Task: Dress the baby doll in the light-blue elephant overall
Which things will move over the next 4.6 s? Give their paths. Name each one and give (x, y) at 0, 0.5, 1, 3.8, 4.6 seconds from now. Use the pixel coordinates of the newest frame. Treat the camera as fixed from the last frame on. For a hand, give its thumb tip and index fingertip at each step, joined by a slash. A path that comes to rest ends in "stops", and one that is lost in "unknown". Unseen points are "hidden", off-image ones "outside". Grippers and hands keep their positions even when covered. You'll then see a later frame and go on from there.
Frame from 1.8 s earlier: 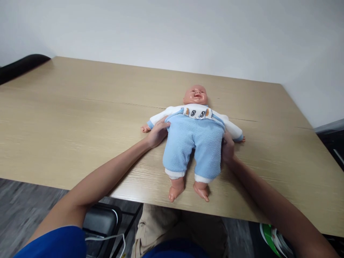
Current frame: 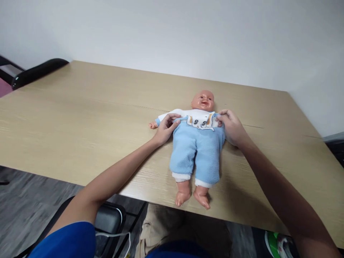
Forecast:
left hand: (181, 120)/(179, 118) (179, 122)/(174, 119) (178, 124)/(176, 121) (190, 105)/(187, 108) (207, 116)/(206, 110)
right hand: (216, 117)/(218, 118) (178, 119)/(169, 116) (185, 109)/(177, 104) (197, 105)/(199, 110) (235, 145)/(239, 137)

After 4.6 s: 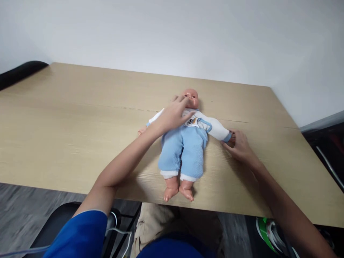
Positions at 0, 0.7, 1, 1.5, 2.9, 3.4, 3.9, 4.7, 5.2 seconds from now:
left hand: (193, 115)/(191, 109) (208, 128)/(210, 126) (210, 123)/(208, 122) (207, 117)/(200, 118) (200, 110)/(195, 111) (200, 112)/(198, 109) (195, 111)/(195, 108) (189, 107)/(185, 108) (166, 114)/(161, 112)
right hand: (222, 141)/(225, 132) (206, 126)/(205, 119) (206, 130)/(205, 126) (213, 120)/(210, 125) unknown

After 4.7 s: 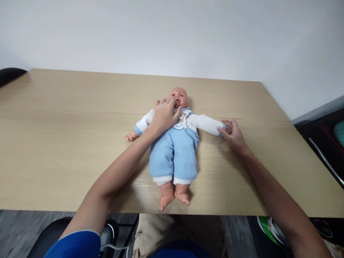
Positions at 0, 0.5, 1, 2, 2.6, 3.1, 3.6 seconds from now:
light-blue elephant overall: (174, 144) (176, 144) (176, 144) (182, 143) (181, 143) (179, 145) (173, 146)
left hand: (181, 108)/(177, 109) (158, 117)/(153, 114) unknown
right hand: (217, 127)/(222, 121) (218, 127)/(223, 121) (220, 127)/(225, 121) (198, 127)/(201, 129) (215, 130)/(218, 122) (208, 135)/(215, 119) (188, 131)/(185, 129)

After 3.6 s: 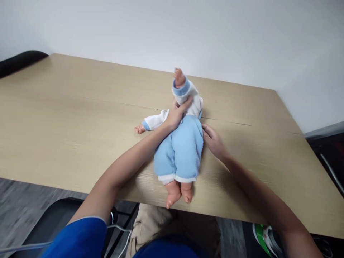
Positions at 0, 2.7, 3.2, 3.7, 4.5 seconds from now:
baby doll in white shirt: (183, 129) hidden hidden hidden (190, 133)
light-blue elephant overall: (180, 143) hidden hidden hidden (187, 145)
right hand: (198, 131)/(194, 128) (178, 127)/(177, 126) (193, 138)/(199, 141) (207, 147)/(216, 152) (231, 128)/(218, 125)

